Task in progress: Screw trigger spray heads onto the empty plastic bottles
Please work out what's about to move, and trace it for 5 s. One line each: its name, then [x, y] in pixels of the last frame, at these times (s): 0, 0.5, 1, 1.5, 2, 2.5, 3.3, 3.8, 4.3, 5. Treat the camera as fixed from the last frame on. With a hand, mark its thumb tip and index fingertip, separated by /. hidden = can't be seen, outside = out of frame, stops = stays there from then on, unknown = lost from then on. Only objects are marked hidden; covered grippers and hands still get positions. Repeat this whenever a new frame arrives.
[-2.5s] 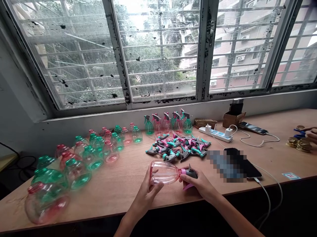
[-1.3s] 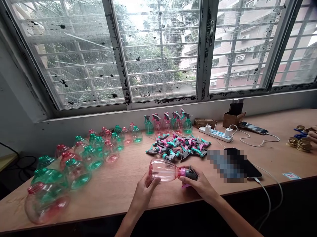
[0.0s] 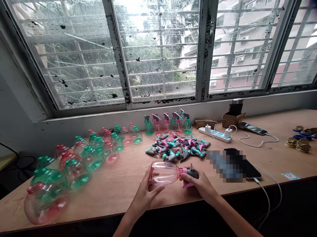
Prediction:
left hand: [163, 184]/[155, 163] [163, 184]/[152, 162] [163, 185]/[152, 162] [162, 184]/[151, 161] [163, 184]/[151, 161] [161, 182]/[153, 163] [160, 181]/[152, 162] [160, 182]/[152, 164] [159, 181]/[153, 163] [158, 178]/[156, 162]

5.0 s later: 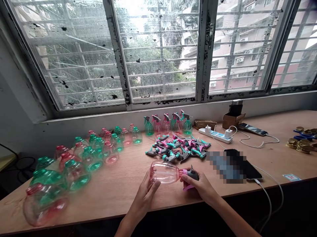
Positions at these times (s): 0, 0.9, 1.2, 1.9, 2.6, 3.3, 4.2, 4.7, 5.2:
left hand: [159, 179]/[156, 163] [159, 181]/[157, 165] [155, 177]/[157, 171] stops

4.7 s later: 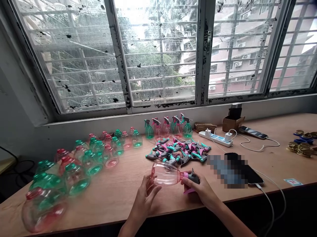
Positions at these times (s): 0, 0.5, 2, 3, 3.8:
left hand: [160, 185]/[157, 176] [160, 185]/[157, 175] [160, 185]/[157, 175] [161, 189]/[151, 168] [163, 190]/[153, 168]

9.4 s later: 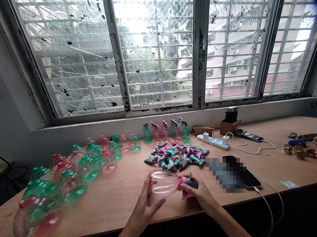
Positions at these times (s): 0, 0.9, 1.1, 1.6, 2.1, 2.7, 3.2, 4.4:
left hand: [162, 196]/[151, 172] [163, 196]/[149, 172] [163, 195]/[150, 173] [160, 190]/[155, 178] [160, 189]/[154, 178] [160, 196]/[151, 174] [160, 196]/[150, 173] [156, 191]/[151, 174]
right hand: [181, 184]/[180, 179] [180, 184]/[179, 179] [180, 184]/[179, 179] [179, 186]/[178, 179] [179, 186]/[178, 179] [180, 185]/[180, 182] [181, 185]/[180, 184] [180, 186]/[180, 185]

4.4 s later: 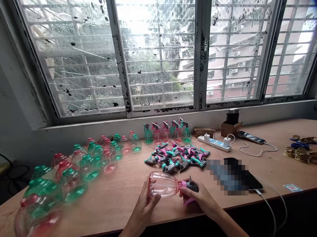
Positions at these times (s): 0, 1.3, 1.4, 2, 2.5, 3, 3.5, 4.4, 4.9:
left hand: [157, 192]/[152, 174] [160, 196]/[151, 174] [161, 197]/[150, 172] [161, 198]/[151, 173] [158, 196]/[151, 175] [160, 196]/[150, 174] [161, 198]/[150, 173] [163, 199]/[148, 172] [164, 204]/[148, 174]

